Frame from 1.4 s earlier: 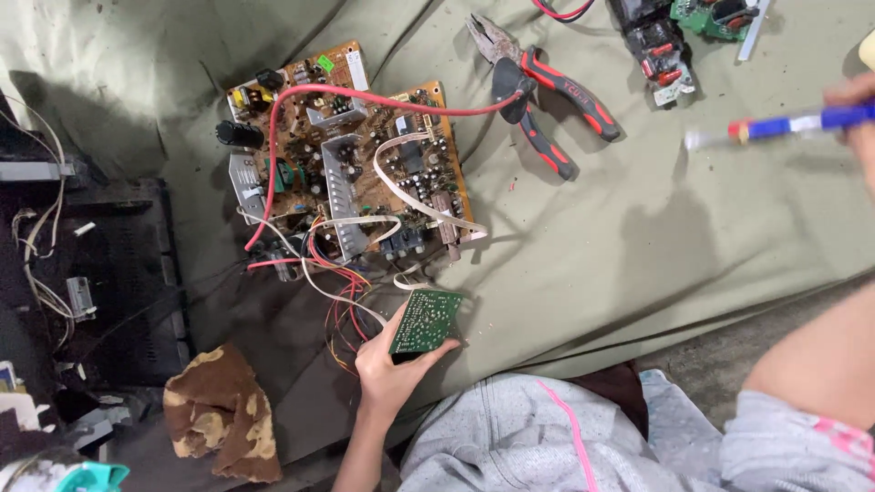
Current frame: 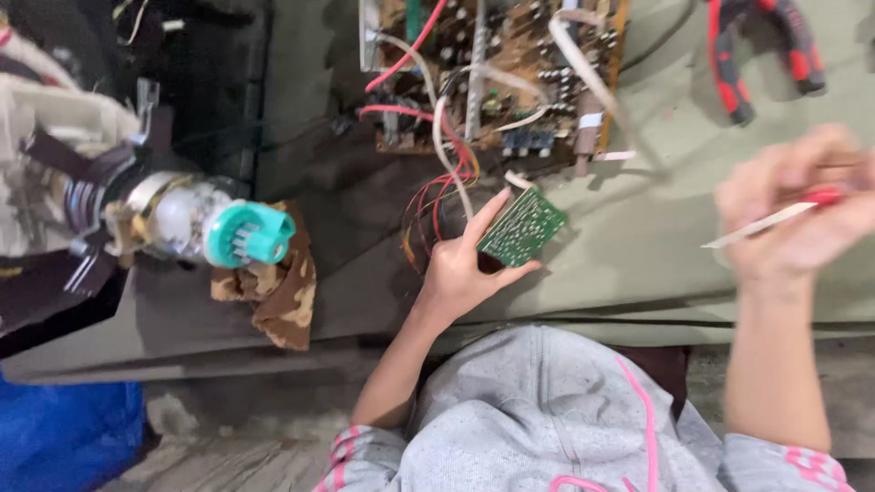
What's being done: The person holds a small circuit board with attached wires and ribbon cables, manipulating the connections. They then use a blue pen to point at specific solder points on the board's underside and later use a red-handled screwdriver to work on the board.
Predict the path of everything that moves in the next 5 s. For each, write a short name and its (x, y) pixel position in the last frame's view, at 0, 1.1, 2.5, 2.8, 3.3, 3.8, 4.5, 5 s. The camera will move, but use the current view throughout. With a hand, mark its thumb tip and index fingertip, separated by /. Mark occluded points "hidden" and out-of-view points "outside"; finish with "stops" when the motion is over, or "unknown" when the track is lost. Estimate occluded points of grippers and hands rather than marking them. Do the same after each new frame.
screwdriver with red and clear handle: (807, 204) (583, 268) (562, 285) (563, 284) (561, 284) (560, 284) (558, 284) (552, 283)
left hand: (534, 263)/(499, 195) (518, 281)/(501, 219) (511, 279)/(500, 217) (511, 278)/(499, 216) (512, 279)/(501, 215) (513, 280)/(502, 215) (510, 282)/(499, 217) (514, 275)/(494, 205)
right hand: (837, 169)/(797, 184) (550, 239)/(547, 254) (529, 245)/(541, 271) (529, 243)/(544, 272) (527, 243)/(542, 275) (527, 244)/(543, 274) (523, 244)/(537, 276) (519, 247)/(541, 275)

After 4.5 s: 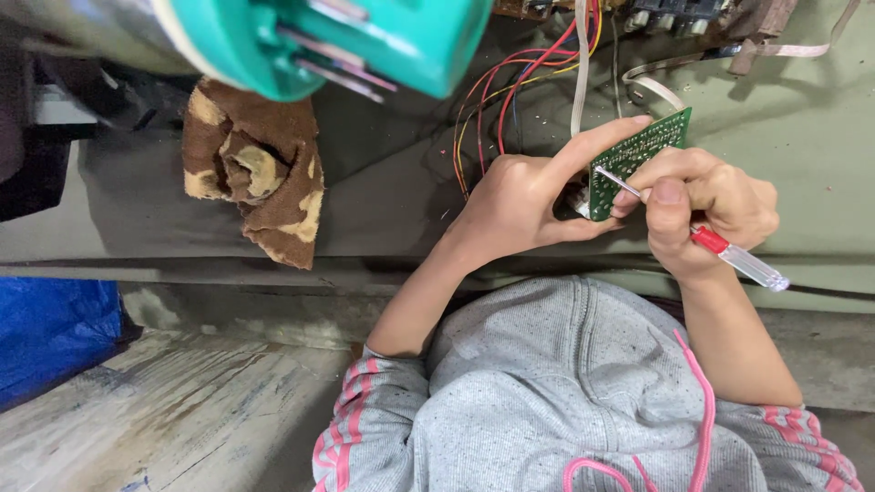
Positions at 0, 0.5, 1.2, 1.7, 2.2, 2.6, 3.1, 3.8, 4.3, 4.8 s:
left hand: (609, 221)/(628, 127) (613, 212)/(618, 108) (609, 214)/(621, 124) (613, 214)/(620, 123) (610, 216)/(619, 119) stops
right hand: (665, 172)/(653, 218) (663, 176)/(666, 218) (661, 174)/(662, 222) (661, 167)/(640, 207) (661, 169)/(651, 213) (659, 175)/(659, 214) (660, 180)/(668, 211) (662, 166)/(658, 216) (656, 180)/(671, 217) (664, 172)/(677, 213)

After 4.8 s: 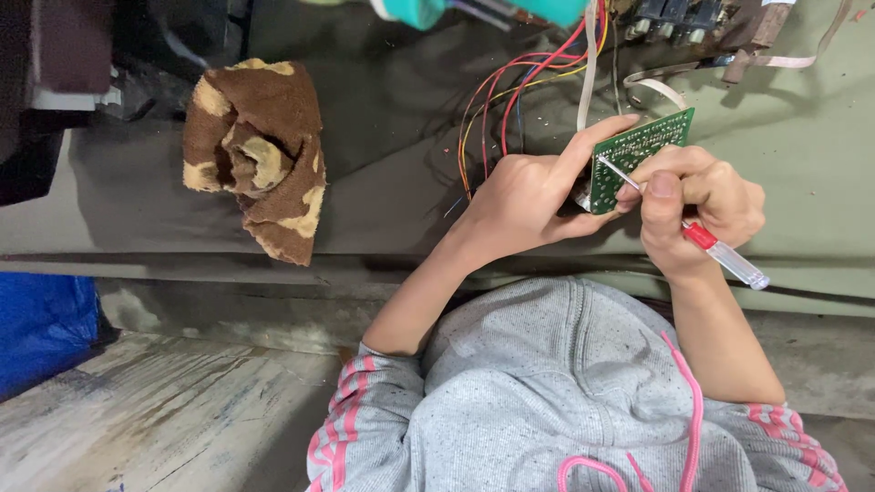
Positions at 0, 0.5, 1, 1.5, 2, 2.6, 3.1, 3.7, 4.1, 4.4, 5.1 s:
screwdriver with red and clear handle: (690, 231) (688, 231) (689, 231) (691, 230) (691, 230) (693, 231) (689, 231) (689, 233) (677, 241) (672, 237) (668, 236)
left hand: (608, 214)/(621, 117) (608, 214)/(621, 117) (607, 214)/(622, 117) (608, 214)/(623, 119) (609, 214)/(621, 118) (606, 216)/(622, 118) (604, 214)/(621, 119) (607, 213)/(621, 121) (605, 214)/(604, 141) (604, 209)/(597, 139) (602, 209)/(597, 136)
right hand: (664, 170)/(674, 211) (659, 182)/(662, 207) (655, 177)/(661, 213) (658, 178)/(677, 216) (661, 179)/(677, 212) (664, 177)/(680, 207) (662, 176)/(680, 208) (663, 181)/(681, 207) (647, 193)/(657, 212) (645, 190)/(660, 211) (640, 192)/(650, 207)

